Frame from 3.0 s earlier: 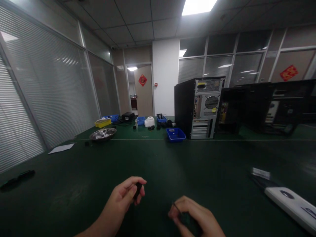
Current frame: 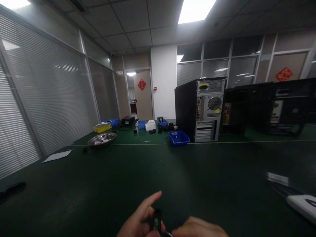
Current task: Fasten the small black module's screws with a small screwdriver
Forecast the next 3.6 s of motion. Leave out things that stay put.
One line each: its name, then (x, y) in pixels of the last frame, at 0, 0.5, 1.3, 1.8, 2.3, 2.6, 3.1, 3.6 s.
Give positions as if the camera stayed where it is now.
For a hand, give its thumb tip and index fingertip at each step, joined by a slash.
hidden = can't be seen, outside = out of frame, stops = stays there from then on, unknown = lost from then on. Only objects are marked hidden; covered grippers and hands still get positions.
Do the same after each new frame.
small black module: hidden hidden (157, 225) (158, 232) (159, 231) outside hidden hidden
small green-handled screwdriver: hidden hidden outside outside outside (193, 235) outside outside
tiny green circuit board: hidden hidden (158, 225) (159, 232) (161, 230) outside hidden hidden

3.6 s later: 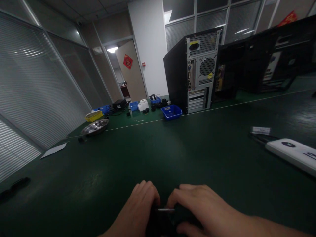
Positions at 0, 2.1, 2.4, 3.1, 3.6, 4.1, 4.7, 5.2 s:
small black module: hidden (146, 182) (138, 170) (144, 177) (148, 185) (148, 191) (149, 189) (150, 190)
small green-handled screwdriver: (181, 213) hidden (185, 202) (179, 181) (178, 188) (177, 200) stops
left hand: outside/(157, 211) (147, 180)/(155, 175) (138, 165)/(142, 155) (149, 177)/(152, 166) (153, 190)/(157, 185) (156, 197)/(160, 186) (158, 193)/(163, 187) (156, 192)/(161, 185)

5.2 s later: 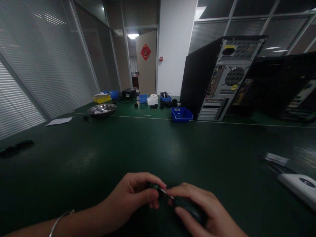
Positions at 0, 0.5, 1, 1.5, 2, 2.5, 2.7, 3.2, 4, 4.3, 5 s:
small black module: (155, 189) (160, 180) (158, 199) (150, 186) (151, 194) (151, 194) (151, 194) (152, 183) hidden hidden hidden
small green-handled screwdriver: (183, 205) (182, 208) (181, 211) (187, 211) (185, 213) (184, 212) (184, 212) (186, 198) (183, 201) (179, 210) (179, 209)
tiny green circuit board: (156, 188) (160, 180) (157, 198) (151, 185) (153, 194) (153, 193) (154, 194) (153, 183) (166, 206) hidden hidden
left hand: (161, 193)/(166, 186) (157, 183)/(167, 171) (163, 220)/(170, 185) (160, 200)/(163, 187) (164, 206)/(167, 193) (164, 206)/(166, 197) (164, 205)/(166, 196) (158, 189)/(158, 177) (161, 201)/(163, 195) outside/(163, 210) outside/(169, 196)

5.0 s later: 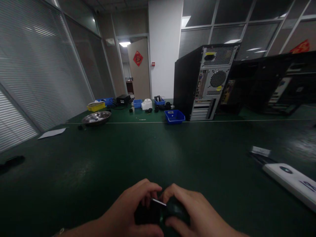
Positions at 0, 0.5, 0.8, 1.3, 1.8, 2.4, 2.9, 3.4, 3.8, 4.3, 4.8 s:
small black module: hidden hidden (155, 192) (160, 206) (161, 210) (159, 204) (158, 198) (138, 171) (141, 177) (147, 192) (145, 179)
small green-handled screwdriver: (172, 208) (170, 211) (179, 193) (179, 210) (178, 216) (176, 217) (174, 215) (181, 198) (180, 192) (172, 212) (174, 208)
tiny green circuit board: hidden hidden (166, 193) (165, 209) hidden hidden hidden hidden (142, 180) (147, 192) hidden
left hand: outside/(163, 196) (163, 236)/(162, 188) (162, 210)/(161, 186) outside/(164, 202) outside/(161, 205) (174, 235)/(161, 201) (170, 214)/(165, 195) (142, 168)/(144, 167) (146, 171)/(147, 172) (154, 198)/(152, 186) (146, 177)/(151, 167)
right hand: (175, 223)/(164, 209) (173, 225)/(163, 214) (173, 201)/(168, 195) (171, 217)/(167, 210) (173, 220)/(166, 215) (174, 223)/(165, 220) (168, 221)/(161, 214) (173, 203)/(168, 195) (173, 198)/(169, 195) (170, 216)/(153, 207) (172, 212)/(155, 204)

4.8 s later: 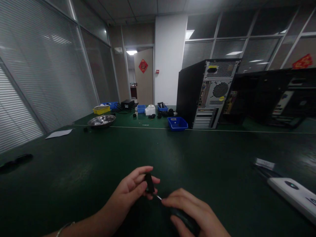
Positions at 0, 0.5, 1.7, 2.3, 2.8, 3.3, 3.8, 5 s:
small black module: (149, 183) (139, 171) (153, 192) (149, 197) (150, 200) (156, 189) (156, 193) (151, 194)
small green-handled screwdriver: (178, 214) (177, 214) (179, 205) (177, 209) (177, 212) (178, 205) (179, 205) (179, 211)
tiny green circuit board: hidden hidden (153, 191) (151, 197) (153, 201) (156, 189) (154, 192) (153, 194)
left hand: (150, 181)/(155, 171) (142, 166)/(146, 163) (159, 202)/(164, 191) (158, 205)/(163, 195) (162, 212)/(167, 202) (156, 186)/(162, 179) (158, 195)/(158, 181) (157, 203)/(158, 192)
right hand: (175, 218)/(159, 208) (176, 221)/(161, 208) (176, 211)/(164, 201) (174, 216)/(161, 206) (173, 219)/(161, 213) (176, 214)/(164, 200) (179, 213)/(167, 199) (179, 217)/(167, 209)

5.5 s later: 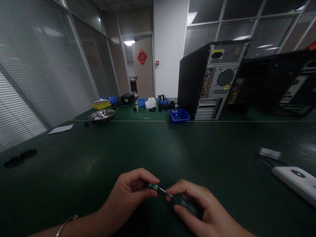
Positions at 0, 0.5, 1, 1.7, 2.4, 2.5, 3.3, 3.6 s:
small black module: (152, 186) (152, 186) (155, 190) hidden hidden hidden (164, 201) (165, 201)
small green-handled screwdriver: (179, 200) (180, 200) (183, 190) (181, 194) (179, 198) (179, 198) (185, 202) (183, 202)
tiny green circuit board: (154, 186) (154, 186) (157, 188) (167, 205) (167, 205) (167, 205) (170, 201) (169, 202)
left hand: (158, 195)/(157, 184) (160, 194)/(157, 183) (159, 193)/(161, 187) outside/(160, 205) (161, 219)/(170, 201) (159, 217)/(170, 200) (174, 229)/(168, 192) (174, 226)/(170, 191)
right hand: (178, 208)/(167, 198) (177, 207)/(167, 198) (178, 192)/(170, 186) (180, 203)/(171, 194) (176, 219)/(170, 198) (175, 220)/(169, 198) (176, 213)/(173, 203) (174, 212)/(173, 202)

